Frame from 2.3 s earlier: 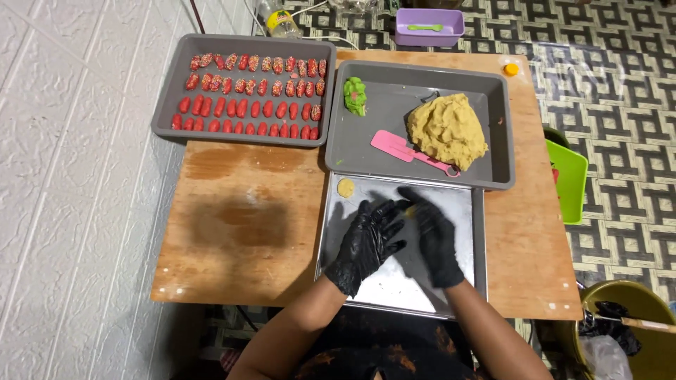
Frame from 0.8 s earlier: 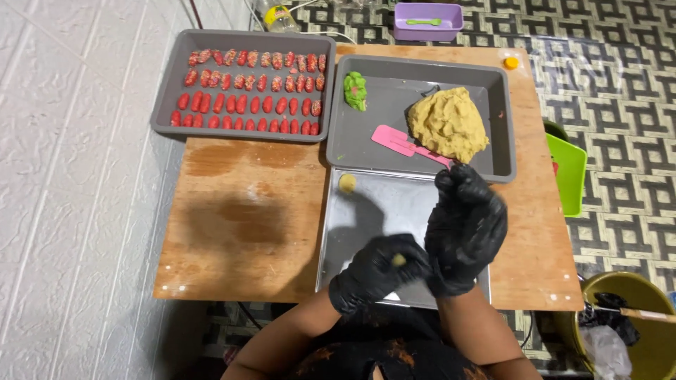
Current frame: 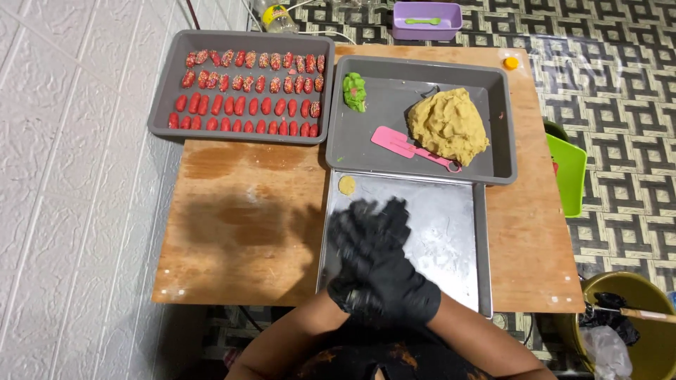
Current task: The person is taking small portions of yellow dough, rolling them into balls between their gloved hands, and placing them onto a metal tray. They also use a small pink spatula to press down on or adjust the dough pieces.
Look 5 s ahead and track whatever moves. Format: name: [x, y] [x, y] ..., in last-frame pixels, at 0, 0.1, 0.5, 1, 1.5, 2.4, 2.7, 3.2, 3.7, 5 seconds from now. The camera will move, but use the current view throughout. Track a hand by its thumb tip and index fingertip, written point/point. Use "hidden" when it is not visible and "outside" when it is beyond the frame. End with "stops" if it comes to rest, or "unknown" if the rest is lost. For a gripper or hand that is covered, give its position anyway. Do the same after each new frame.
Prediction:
left hand: [319, 280]/[335, 218] [292, 238]/[334, 202] [370, 210]/[416, 224] [348, 209]/[397, 210] [396, 275]/[396, 242] [353, 202]/[384, 193] [369, 203]/[391, 197] [392, 223]/[393, 209] [355, 215]/[360, 201] [383, 239]/[377, 227]
right hand: [384, 257]/[385, 223] [349, 290]/[340, 231] [362, 315]/[337, 243] [357, 237]/[386, 209] [361, 300]/[348, 236] [347, 279]/[333, 239] [355, 257]/[355, 221] [419, 215]/[431, 197] [407, 237]/[400, 223] [377, 241]/[388, 229]

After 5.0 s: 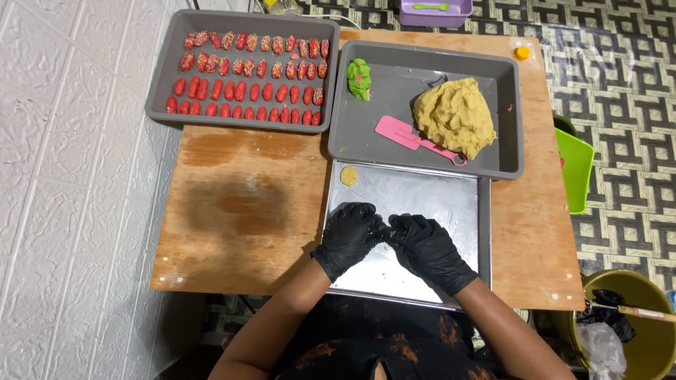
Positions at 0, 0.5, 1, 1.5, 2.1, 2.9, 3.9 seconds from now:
left hand: [384, 232]/[379, 220] [381, 235]/[381, 210] [381, 236]/[379, 203] [376, 223]/[370, 185] [375, 218]/[368, 185] [360, 204]/[364, 184] [362, 204]/[364, 184]
right hand: [379, 235]/[390, 222] [380, 234]/[382, 217] [385, 241]/[375, 220] [370, 242]/[362, 229] [378, 239]/[381, 222] [369, 231]/[370, 212] [376, 238]/[367, 219]

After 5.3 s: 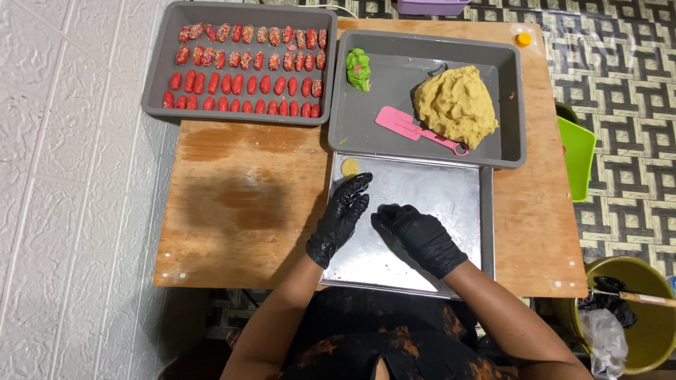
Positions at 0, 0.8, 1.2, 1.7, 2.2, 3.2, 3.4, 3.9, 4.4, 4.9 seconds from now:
right hand: [385, 230]/[379, 210] [389, 247]/[385, 217] [384, 246]/[380, 217] [381, 243]/[375, 213] [381, 239]/[379, 206] [376, 274]/[369, 224] [374, 278]/[366, 227] [374, 277]/[370, 223] [376, 269]/[376, 222] [377, 270]/[375, 223]

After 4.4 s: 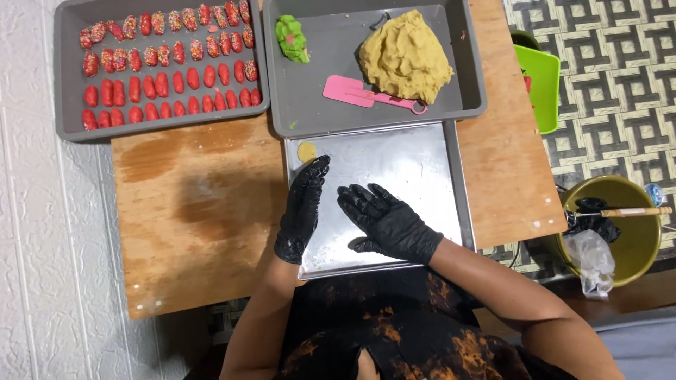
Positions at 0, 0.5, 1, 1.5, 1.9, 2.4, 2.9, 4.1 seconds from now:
left hand: [318, 182]/[322, 161] [319, 184]/[321, 162] [321, 183]/[323, 162] [325, 185]/[321, 162] [309, 181]/[307, 163] [271, 179]/[266, 163] [277, 178]/[272, 162] [277, 178]/[274, 161]
right hand: [348, 253]/[339, 205] [349, 255]/[337, 207] [347, 241]/[344, 187] [355, 221]/[348, 181] [355, 226]/[352, 179] [339, 213]/[333, 205] [344, 214]/[339, 209] [354, 216]/[345, 197]

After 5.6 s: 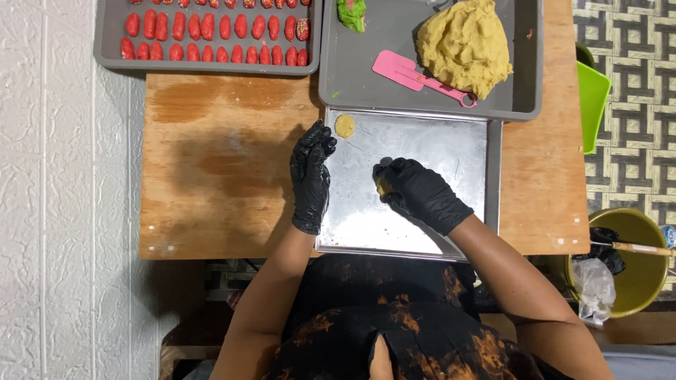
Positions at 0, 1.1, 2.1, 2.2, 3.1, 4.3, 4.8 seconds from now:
left hand: [319, 145]/[318, 128] [379, 197]/[383, 163] [382, 202]/[386, 169] [382, 200]/[386, 171] [382, 176]/[387, 158] [364, 158]/[371, 142] [378, 173]/[379, 149]
right hand: [382, 203]/[379, 172] [391, 205]/[385, 167] [384, 190]/[378, 136] [383, 189]/[375, 136] [385, 234]/[372, 202] [380, 229]/[366, 187] [381, 217]/[377, 167]

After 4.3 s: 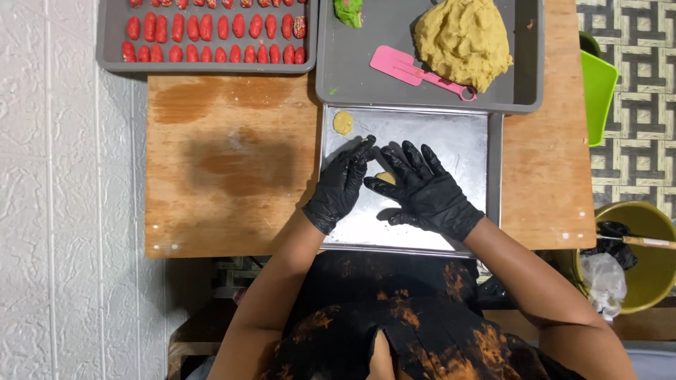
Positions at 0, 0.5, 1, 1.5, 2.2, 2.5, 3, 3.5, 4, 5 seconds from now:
pink spatula: [421, 73] [421, 73] [421, 73] [421, 73] [421, 73] [388, 71] [407, 164] [411, 185] [412, 188] [413, 177]
left hand: [362, 155]/[369, 139] [377, 170]/[378, 146] [395, 227]/[372, 175] [393, 233]/[371, 172] [390, 206]/[376, 156] [383, 193]/[371, 150] [363, 175]/[360, 142] [346, 164]/[357, 142] [337, 164]/[355, 144] [339, 167]/[357, 148]
right hand: [380, 225]/[365, 185] [380, 214]/[376, 164] [386, 212]/[384, 161] [387, 209]/[376, 161] [407, 78]/[406, 42] [392, 86]/[402, 50] [423, 171]/[416, 154] [413, 190]/[407, 180] [413, 192]/[411, 180] [412, 181]/[404, 172]

